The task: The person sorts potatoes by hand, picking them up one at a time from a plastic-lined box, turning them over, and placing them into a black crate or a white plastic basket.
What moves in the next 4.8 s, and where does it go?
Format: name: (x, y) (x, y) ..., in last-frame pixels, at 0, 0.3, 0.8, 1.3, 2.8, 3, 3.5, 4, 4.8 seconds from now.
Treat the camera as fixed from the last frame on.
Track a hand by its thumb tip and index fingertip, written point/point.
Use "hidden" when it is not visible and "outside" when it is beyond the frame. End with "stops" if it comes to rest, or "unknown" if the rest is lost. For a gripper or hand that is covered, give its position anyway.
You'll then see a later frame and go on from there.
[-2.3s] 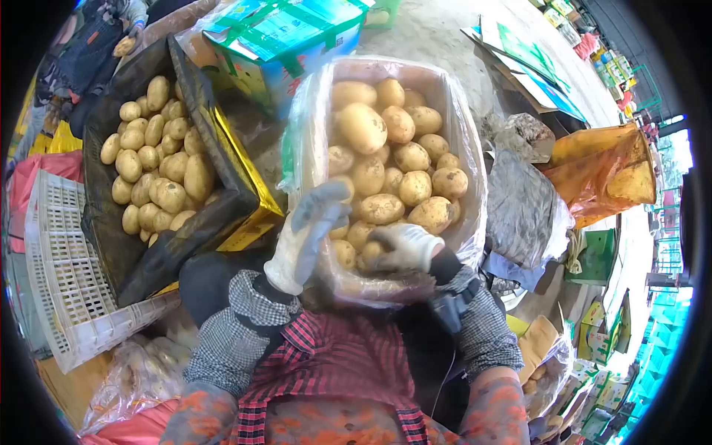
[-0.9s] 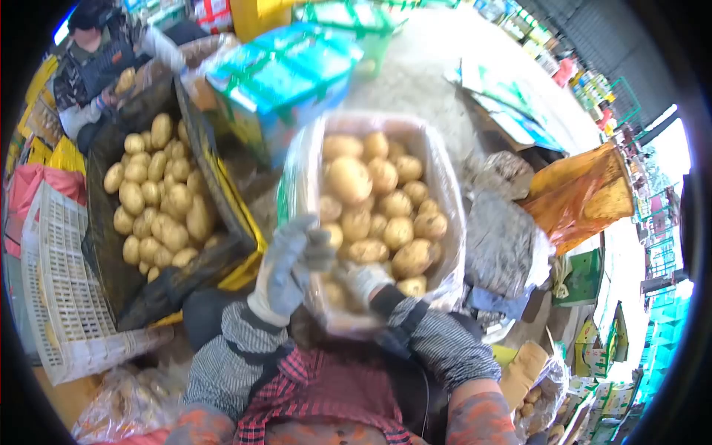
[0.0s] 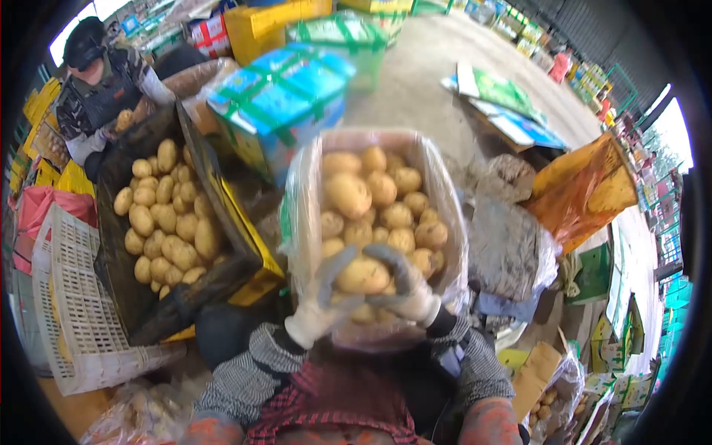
oval yellow potato: (362, 276) (369, 273) (347, 271) (196, 227) hidden hidden hidden hidden hidden
round speckled potato: hidden hidden hidden (364, 309) (357, 276) (356, 282) (350, 276) (359, 282) (374, 295)
left hand: (363, 301)/(349, 250) (368, 302)/(356, 251) (326, 271)/(352, 251) (238, 233)/(262, 217) (343, 283)/(349, 255) (342, 283)/(352, 262) (323, 269)/(350, 257) (344, 284)/(353, 264) (368, 307)/(367, 273)
right hand: (369, 302)/(370, 251) (373, 298)/(376, 250) (387, 259)/(372, 257) (361, 308)/(355, 288) (391, 253)/(383, 229) (373, 274)/(365, 251) (385, 263)/(372, 246) (366, 278)/(363, 254) (392, 242)/(384, 235)

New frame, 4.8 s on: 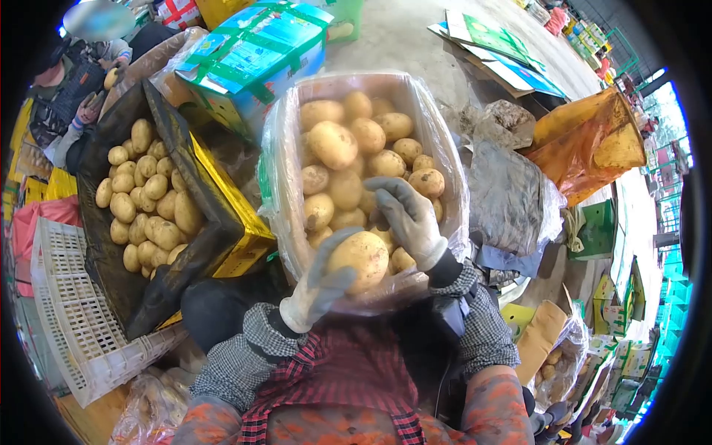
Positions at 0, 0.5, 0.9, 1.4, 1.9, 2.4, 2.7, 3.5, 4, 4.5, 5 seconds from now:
round speckled potato: (358, 261) (352, 252) (350, 256) (340, 267) (349, 269) (264, 249) (116, 236) stops
large plump potato: (333, 145) (333, 145) (333, 145) (333, 145) (333, 145) (333, 145) (333, 145) (327, 149) (226, 279) (201, 345) (118, 419)
oblong dirt-marked potato: (412, 217) (412, 217) (412, 217) (412, 217) (412, 217) (412, 217) (409, 220) (352, 227) stops
left hand: (354, 274)/(353, 232) (312, 247)/(339, 227) (335, 303)/(325, 240) (336, 357)/(323, 293) (343, 339)/(347, 278) (200, 278)/(242, 252) (165, 262)/(196, 223) (271, 223)/(281, 204) (220, 342)/(206, 240) (191, 383)/(170, 317) (119, 434)/(109, 414)
right hand: (379, 195)/(371, 186) (363, 298)/(346, 220) (357, 321)/(345, 277) (359, 356)/(365, 335) (364, 324)/(361, 279) (438, 204)/(430, 187) (424, 209)/(435, 191) (325, 160)/(336, 133) (232, 335)/(202, 233) (229, 329)/(214, 276) (278, 280)/(266, 244)

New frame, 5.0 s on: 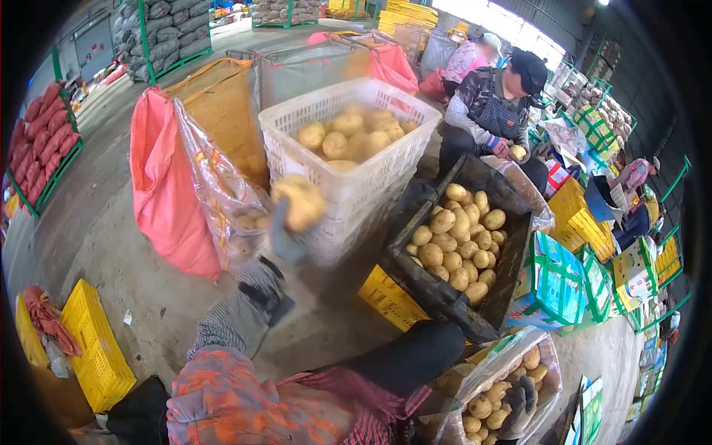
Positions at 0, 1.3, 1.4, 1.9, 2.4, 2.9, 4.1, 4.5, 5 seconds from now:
large smooth oval potato: (533, 356) (533, 356) (533, 356) (533, 356) (533, 356) (532, 350) (499, 375) (491, 385) (493, 336)
left hand: (282, 200)/(301, 190) (227, 191)/(217, 176) (223, 187)/(216, 172) (369, 220)/(360, 188) (549, 345)/(549, 340) (547, 341)/(546, 343) (504, 336)/(520, 362) (502, 350)/(517, 377) (493, 311)/(502, 305)
right hand: (518, 391)/(521, 378) (523, 412)/(525, 406) (521, 412)/(524, 405) (526, 433)/(530, 428) (529, 367)/(541, 359) (526, 353)/(541, 346) (530, 424)/(532, 413) (495, 414)/(518, 406) (508, 423)/(526, 414)

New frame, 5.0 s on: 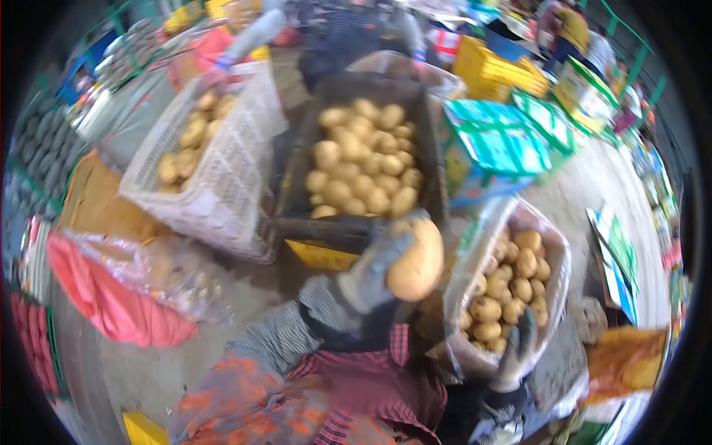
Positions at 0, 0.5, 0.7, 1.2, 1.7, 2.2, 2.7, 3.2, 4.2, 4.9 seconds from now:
large elongated potato: (527, 240) (527, 240) (527, 240) (524, 241) (525, 263) (475, 322) (194, 255) hidden hidden hidden
round brownish potato: (526, 263) (526, 263) (526, 263) (526, 263) (526, 263) (526, 263) hidden hidden (516, 256) (525, 287)
left hand: (389, 233)/(405, 216) (196, 157)/(195, 145) (184, 166)/(181, 155) (164, 173)/(162, 162) (225, 152)/(223, 134) (467, 314)/(483, 295) (144, 276)/(168, 245) (129, 251)/(124, 246) (503, 255)/(499, 240) (519, 307)/(525, 266)
right hand: (512, 331)/(528, 313) (568, 343)/(578, 332) (569, 333)/(576, 323) (527, 238)/(540, 235) (547, 255)/(542, 249) (511, 332)/(509, 304) (502, 302)/(499, 275) (570, 312)/(568, 294) (506, 269)/(522, 249) (513, 311)/(534, 277)

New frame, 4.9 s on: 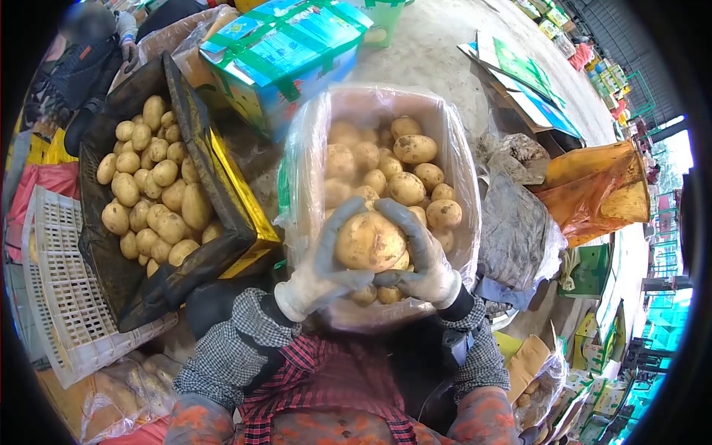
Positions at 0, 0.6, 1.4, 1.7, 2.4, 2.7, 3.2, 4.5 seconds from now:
round brownish potato: (370, 243) (361, 245) (367, 253) (368, 256) (215, 266) (201, 225) (212, 227) (212, 227)
left hand: (374, 283)/(359, 202) (366, 283)/(340, 203) (326, 226)/(375, 260) (328, 236)/(367, 249) (220, 286)/(210, 219) (199, 235)/(195, 206) (301, 204)/(316, 186) (383, 271)/(358, 210)
right hand: (374, 282)/(387, 205) (387, 251)/(394, 217) (404, 228)/(383, 225) (408, 227)/(384, 228) (411, 218)/(399, 209) (411, 213)/(400, 202) (369, 270)/(358, 231) (366, 248)/(378, 204)

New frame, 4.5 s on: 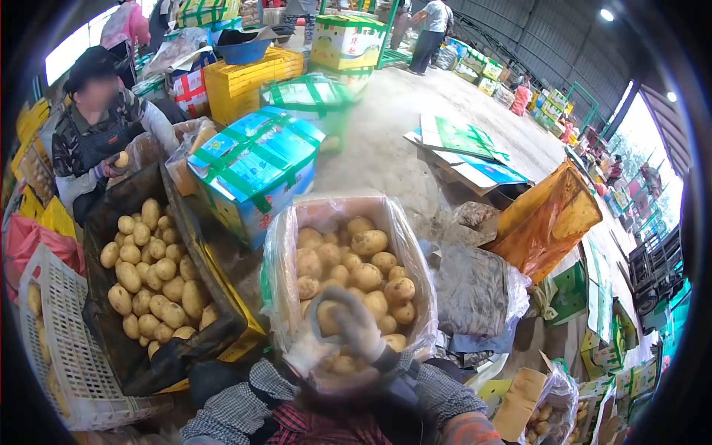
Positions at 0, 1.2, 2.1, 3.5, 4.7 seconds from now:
oblong dirt-marked potato: (332, 317) (327, 320) (335, 314) (121, 348) (149, 355)
left hand: (350, 338)/(324, 294) (320, 326)/(331, 300) (310, 303)/(340, 300) (109, 342)/(119, 323) (318, 316)/(314, 290)
right hand: (330, 317)/(336, 286) (342, 333)/(337, 285) (364, 291)/(350, 286) (364, 286)/(357, 274) (366, 324)/(360, 289)

